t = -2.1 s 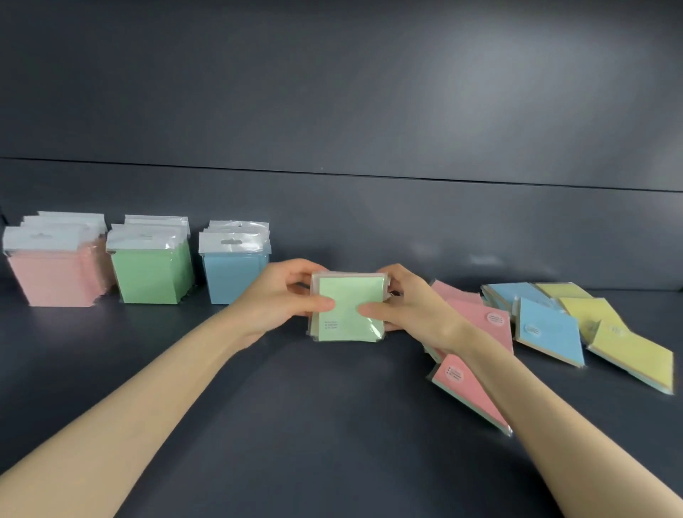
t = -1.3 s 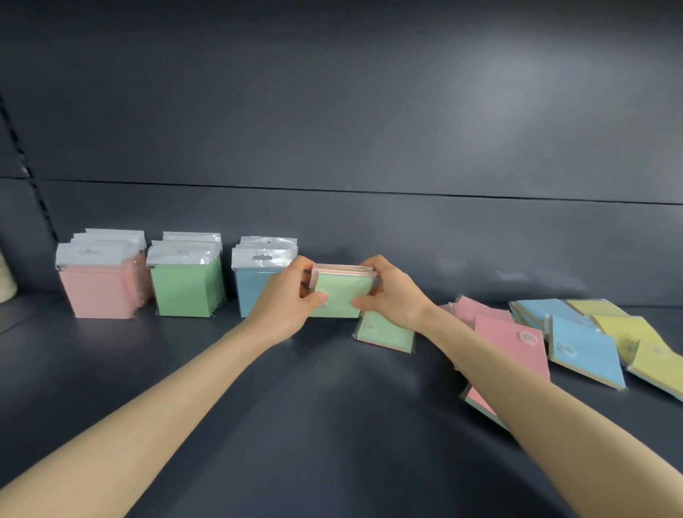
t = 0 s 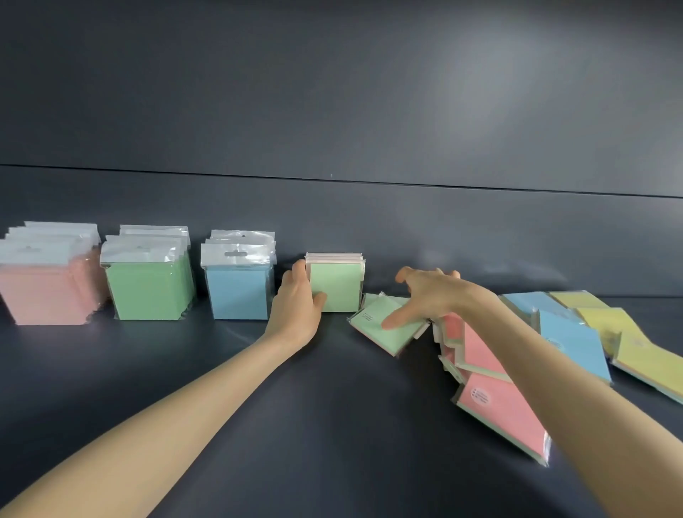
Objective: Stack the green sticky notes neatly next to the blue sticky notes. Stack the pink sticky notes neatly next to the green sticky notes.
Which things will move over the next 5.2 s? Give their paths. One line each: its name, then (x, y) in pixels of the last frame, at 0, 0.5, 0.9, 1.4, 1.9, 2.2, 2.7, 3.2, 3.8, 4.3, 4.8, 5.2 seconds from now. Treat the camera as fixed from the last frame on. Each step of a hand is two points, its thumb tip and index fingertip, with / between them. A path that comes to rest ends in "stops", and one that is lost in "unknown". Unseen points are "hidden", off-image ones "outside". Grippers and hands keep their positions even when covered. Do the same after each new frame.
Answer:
bunch of green sticky note packs: (335, 284) (339, 274) (339, 274) (339, 274) (339, 274) (339, 274) (331, 262) (332, 260) (331, 259) (338, 260) stops
bunch of green sticky note packs: (388, 324) (392, 325) (396, 304) (360, 309) (342, 300) (340, 295) stops
pink sticky note pack: (482, 350) (482, 350) (482, 350) (482, 350) (482, 350) (482, 350) (482, 350) (482, 350) (482, 350) (482, 350) (622, 404) outside
left hand: (319, 290)/(306, 262) (356, 302)/(352, 290) (373, 308)/(360, 277) (336, 314)/(330, 291) (318, 306)/(310, 263) (314, 303)/(306, 252) (321, 309)/(308, 251) (319, 303)/(317, 252) (318, 302)/(316, 257) (336, 276)/(335, 236) (484, 342)/(454, 321) (509, 362)/(484, 338)
right hand: (381, 322)/(396, 284) (383, 332)/(405, 307) (393, 314)/(399, 279) (364, 314)/(371, 280) (360, 303)/(362, 273) (357, 295)/(358, 244) (355, 300)/(348, 251) (357, 296)/(359, 256) (358, 295)/(357, 250) (387, 274)/(392, 234) (508, 341)/(496, 313) (530, 356)/(524, 312)

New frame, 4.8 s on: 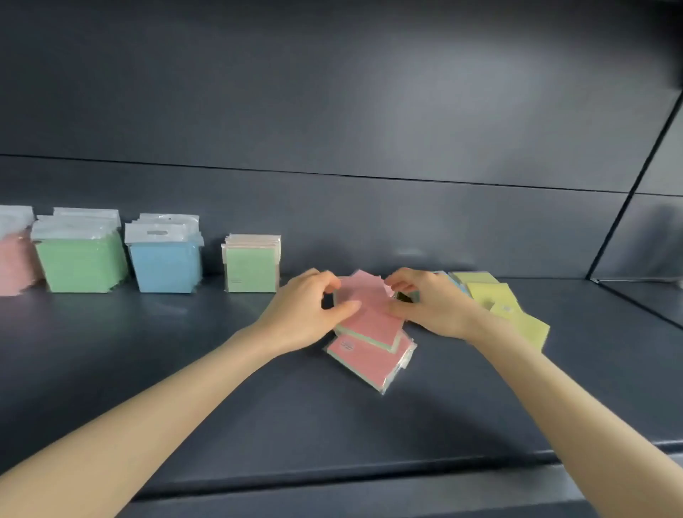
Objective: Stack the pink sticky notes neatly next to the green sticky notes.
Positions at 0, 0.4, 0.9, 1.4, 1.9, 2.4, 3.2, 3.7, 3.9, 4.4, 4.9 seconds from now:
pink sticky note pack: (370, 314) (455, 321) (503, 304) (499, 293) (491, 293) (478, 315) (424, 254) (363, 237) (359, 238) (349, 242) (351, 242)
pink sticky note pack: (370, 359) (370, 359) (373, 350) (357, 304) (360, 302) (358, 290) (370, 241) (357, 242) (359, 242) (343, 243) (342, 242)
pink sticky note pack: hidden hidden (385, 297) (385, 297) (385, 297) (385, 297) (385, 297) (365, 289) (359, 292) (345, 304) (340, 291)
left hand: (357, 303)/(341, 288) (376, 318)/(359, 299) (382, 360)/(349, 339) (370, 318)/(348, 295) (389, 308)/(371, 280) (370, 294)/(373, 278) (355, 253)/(361, 241) (365, 282)/(350, 266) (360, 289)/(343, 273) (352, 293)/(340, 290) (335, 297)/(328, 277)
right hand: (385, 304)/(383, 283) (396, 313)/(397, 279) (419, 289)/(425, 271) (423, 287)/(420, 268) (404, 301)/(417, 267) (397, 310)/(405, 286) (380, 259)/(393, 242) (364, 254)/(370, 240) (367, 255)/(371, 240) (349, 254)/(358, 238) (359, 246)/(368, 235)

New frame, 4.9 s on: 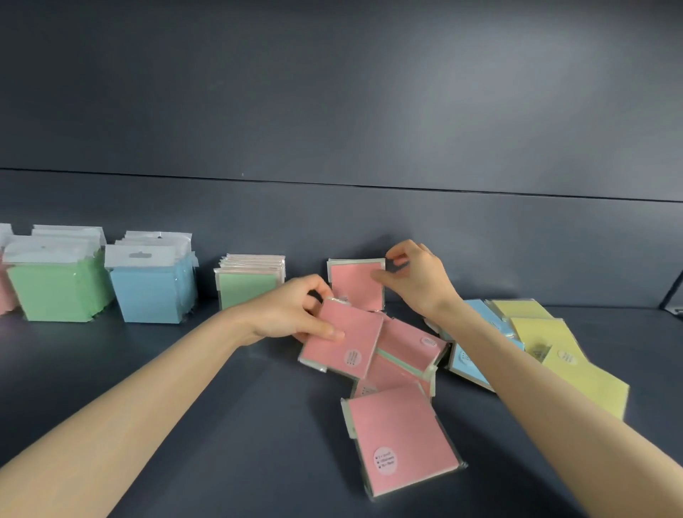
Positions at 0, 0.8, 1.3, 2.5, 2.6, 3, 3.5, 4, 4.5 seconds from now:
pink sticky note pack: (356, 284) (371, 299) stops
pink sticky note pack: (344, 339) (414, 289) (420, 272) (401, 303) (409, 301) (407, 300) (416, 284) (397, 301) (357, 290)
pink sticky note pack: (411, 345) (407, 343) (328, 272) (426, 278) (435, 278) (432, 277) (447, 268) (410, 284) (357, 281)
pink sticky note pack: hidden hidden (384, 341) (384, 341) (381, 339) (377, 336) (345, 302) (363, 308) (352, 316)
left hand: (341, 337)/(334, 309) (413, 355)/(379, 346) (335, 296)/(311, 264) (373, 322)/(349, 292) (375, 332)/(349, 301) (368, 346)/(351, 304) (328, 298)/(332, 276) (341, 293)/(342, 279) (338, 305)/(334, 276)
right hand: (374, 270)/(386, 256) (430, 293)/(428, 277) (429, 282)/(435, 266) (409, 305)/(415, 287) (415, 303)/(421, 285) (416, 301)/(420, 283) (423, 289)/(434, 275) (391, 301)/(394, 287) (373, 317)/(377, 294)

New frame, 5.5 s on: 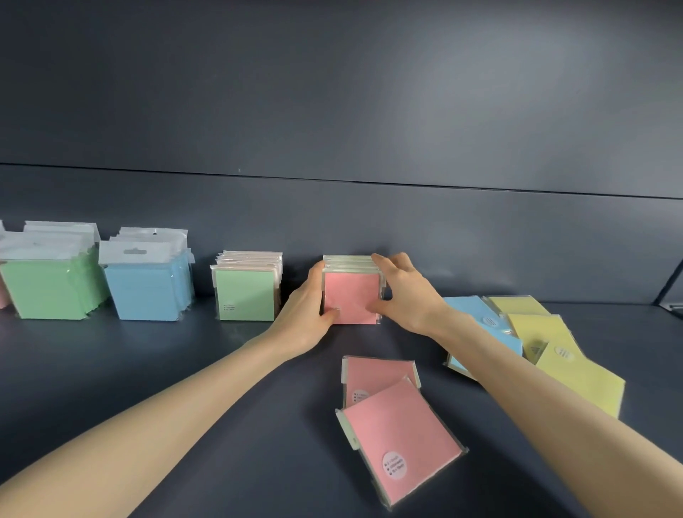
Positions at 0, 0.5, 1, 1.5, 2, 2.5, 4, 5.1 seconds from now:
pink sticky note pack: (379, 376) (379, 376) (379, 376) (372, 381) (345, 348) (336, 316) (351, 275) (336, 275)
pink sticky note pack: (402, 440) (402, 440) (402, 440) (402, 437) (410, 362) (381, 310) (350, 303) (337, 301)
left hand: (336, 307)/(325, 257) (337, 302)/(332, 253) (340, 290)/(337, 260) (369, 383)/(360, 345) (335, 339)/(332, 292) (318, 301)/(317, 279) (333, 317)/(329, 253) (312, 304)/(311, 252)
right hand: (368, 301)/(371, 250) (369, 299)/(371, 255) (381, 302)/(385, 268) (389, 426)/(383, 380) (412, 348)/(403, 326) (385, 300)/(387, 283) (375, 305)/(372, 255) (355, 304)/(355, 259)

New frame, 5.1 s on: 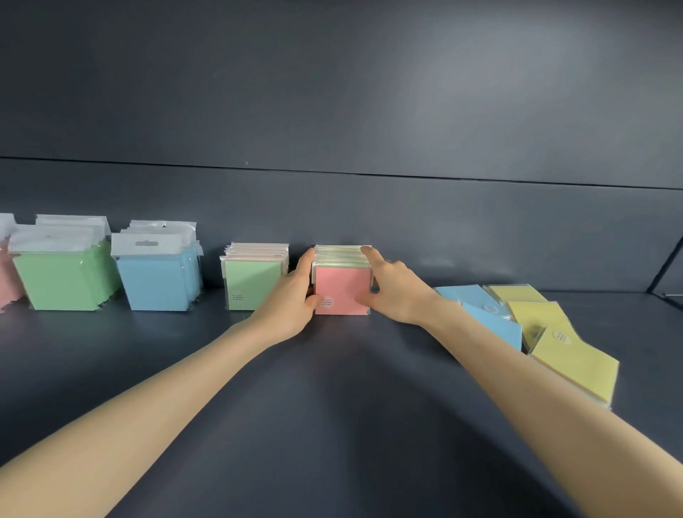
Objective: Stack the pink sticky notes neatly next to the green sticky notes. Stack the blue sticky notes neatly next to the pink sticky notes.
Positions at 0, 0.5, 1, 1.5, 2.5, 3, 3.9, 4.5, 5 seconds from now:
blue sticky note pack: (496, 329) (496, 329) (496, 329) (496, 329) (514, 345) (517, 319) (509, 299) (556, 262) (530, 286)
blue sticky note pack: (473, 299) (473, 299) (473, 299) (473, 299) (473, 299) (471, 292) (466, 278) (464, 290) (474, 306)
left hand: (319, 293)/(316, 243) (316, 284)/(316, 250) (320, 270)/(321, 248) (319, 270)/(321, 251) (480, 332)/(455, 320) (482, 313)/(469, 298) (473, 303)/(449, 266) (456, 276)/(453, 270) (501, 290)/(476, 273)
right hand: (360, 293)/(359, 249) (360, 293)/(362, 247) (356, 282)/(362, 246) (358, 278)/(365, 246) (516, 337)/(504, 301) (508, 323)/(509, 300) (500, 291)/(502, 269) (537, 265)/(534, 248) (514, 288)/(505, 267)

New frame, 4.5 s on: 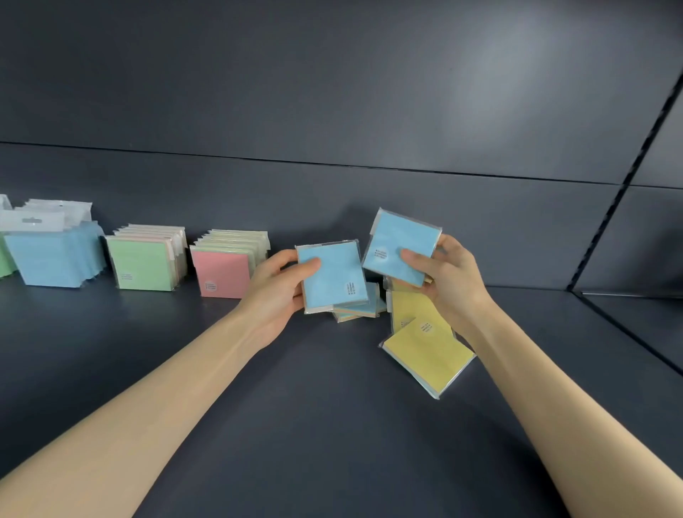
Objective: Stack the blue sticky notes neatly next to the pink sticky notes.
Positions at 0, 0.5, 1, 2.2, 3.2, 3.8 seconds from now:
blue sticky note pack: (402, 248) (373, 271) (361, 281) (395, 265) (357, 277) (398, 239)
blue sticky note pack: (332, 276) (327, 291) (359, 251) (410, 250) (358, 272) (402, 233)
blue sticky note pack: (363, 300) (363, 300) (363, 300) (350, 269) (353, 304) (394, 265)
left hand: (320, 261)/(324, 256) (342, 274)/(342, 259) (339, 272)/(338, 251) (339, 285)/(341, 265) (341, 306)/(343, 283) (348, 295)/(325, 269)
right hand: (401, 253)/(409, 236) (373, 275)/(378, 255) (371, 280)/(377, 262) (391, 253)/(392, 251) (364, 303)/(373, 264) (403, 264)/(419, 245)

